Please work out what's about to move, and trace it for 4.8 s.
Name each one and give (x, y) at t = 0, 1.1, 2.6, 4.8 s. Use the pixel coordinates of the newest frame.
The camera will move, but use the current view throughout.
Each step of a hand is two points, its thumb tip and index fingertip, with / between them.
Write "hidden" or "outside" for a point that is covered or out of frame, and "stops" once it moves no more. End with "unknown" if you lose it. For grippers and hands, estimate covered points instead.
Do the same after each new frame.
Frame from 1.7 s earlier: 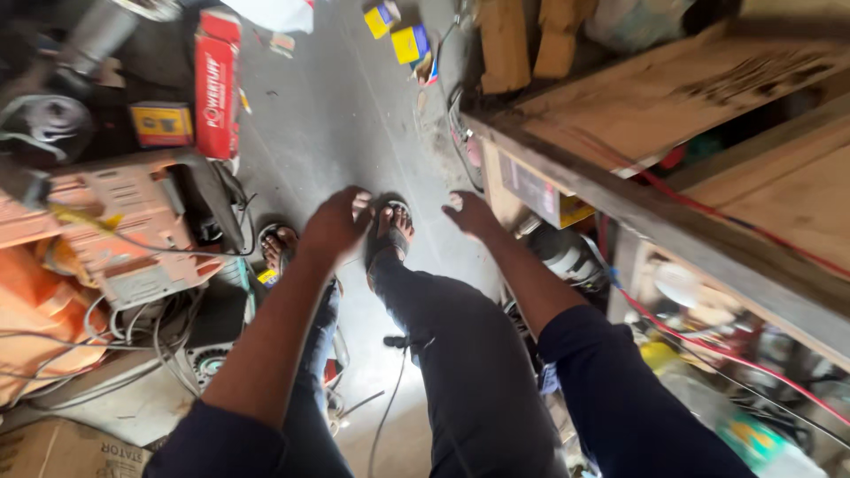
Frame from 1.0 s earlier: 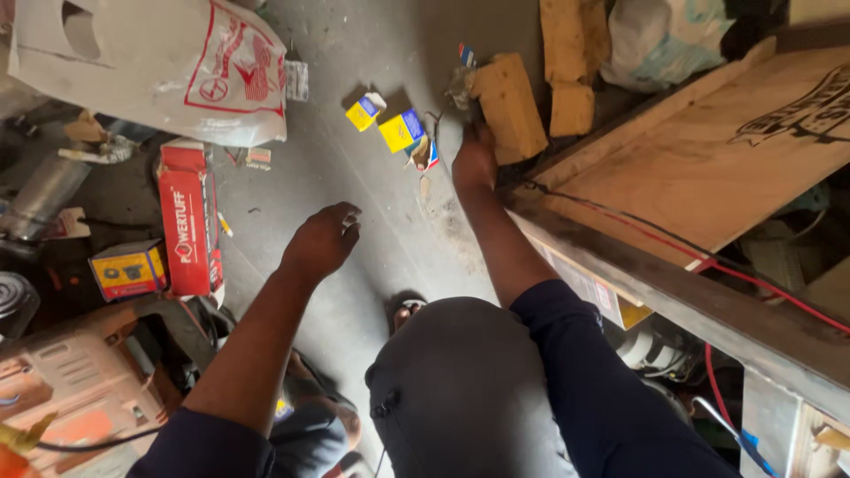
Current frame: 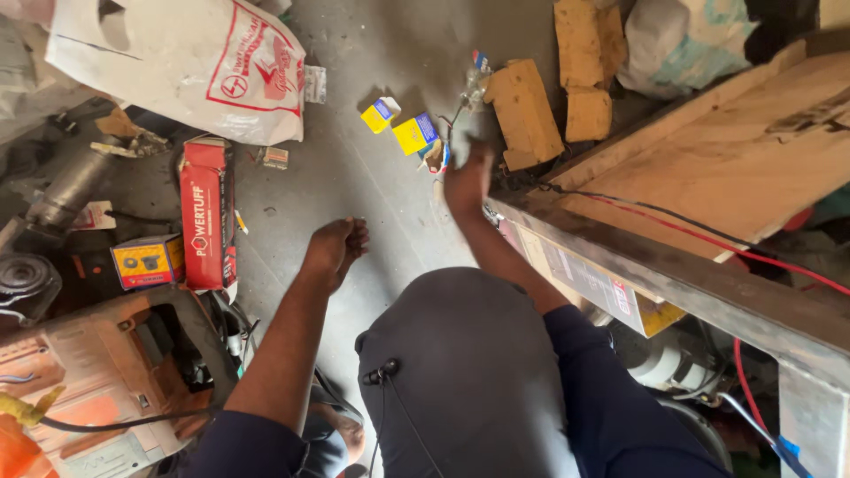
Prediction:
long red Powertuff box: (207, 215) (207, 215) (207, 215) (256, 225)
left hand: (356, 202)/(373, 215) (335, 239)/(349, 243) (136, 183)/(116, 183) (275, 218)/(288, 226)
right hand: (448, 143)/(466, 126) (471, 147)/(469, 134) (467, 161)/(451, 138) (306, 10)/outside

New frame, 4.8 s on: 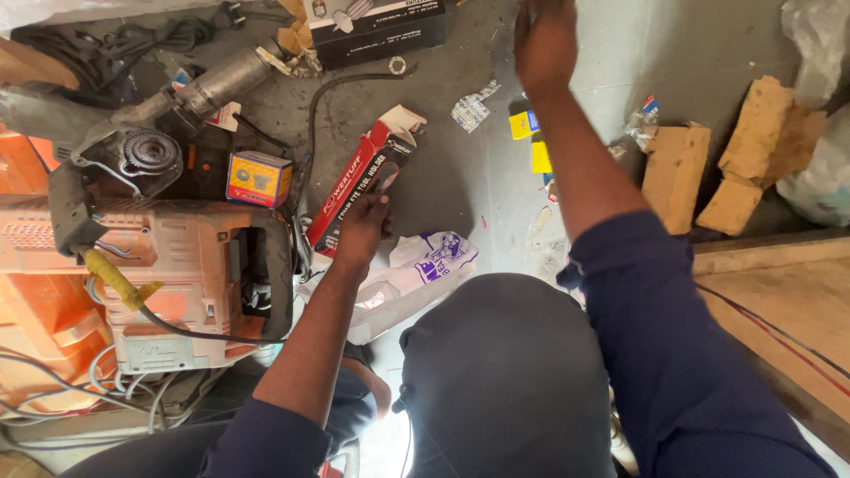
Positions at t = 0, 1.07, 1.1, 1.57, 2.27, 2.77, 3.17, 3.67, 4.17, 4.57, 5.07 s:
white printed plastic bag: (402, 279) (376, 297) (379, 289) (404, 217) stops
long red Powertuff box: (364, 183) (361, 181) (360, 188) (332, 202) stops
left hand: (389, 186)/(395, 198) (355, 217)/(357, 230) (342, 217)/(344, 231) outside outside unknown
right hand: outside (448, 303)/(431, 280) (448, 296)/(433, 273) outside unknown

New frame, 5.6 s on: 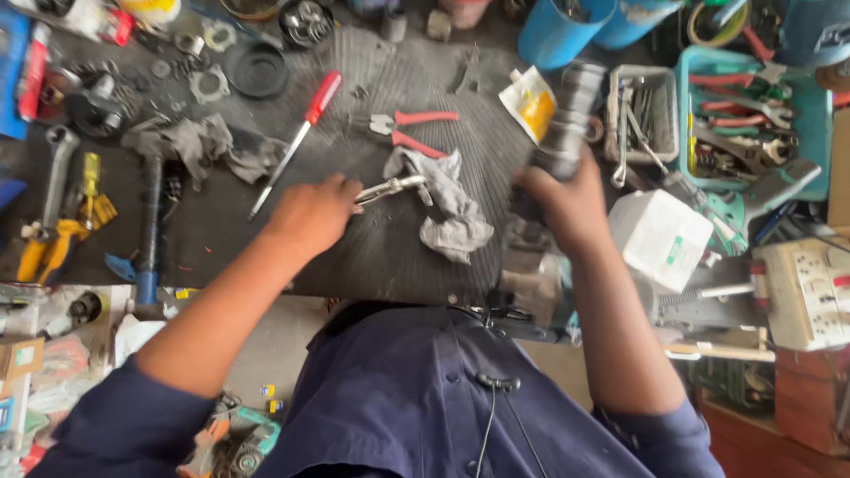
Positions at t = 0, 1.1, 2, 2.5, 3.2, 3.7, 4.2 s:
teal and grey rotary hammer drill: (545, 239) (508, 240) stops
silver locking pliers: (379, 193) (507, 276) (752, 87) (767, 114) (786, 147) hidden hidden
short steel striker pin: (418, 182) (582, 272) outside (749, 417) (652, 301) (395, 278) (156, 240)
left hand: (356, 209)/(344, 199) (459, 270)/(484, 212) (743, 123)/(739, 114) unknown
right hand: (522, 174)/(540, 149) (573, 279)/(561, 264) outside (746, 414)/(731, 399) (659, 323)/(662, 280) (391, 295)/(384, 251) (251, 311)/(244, 286)

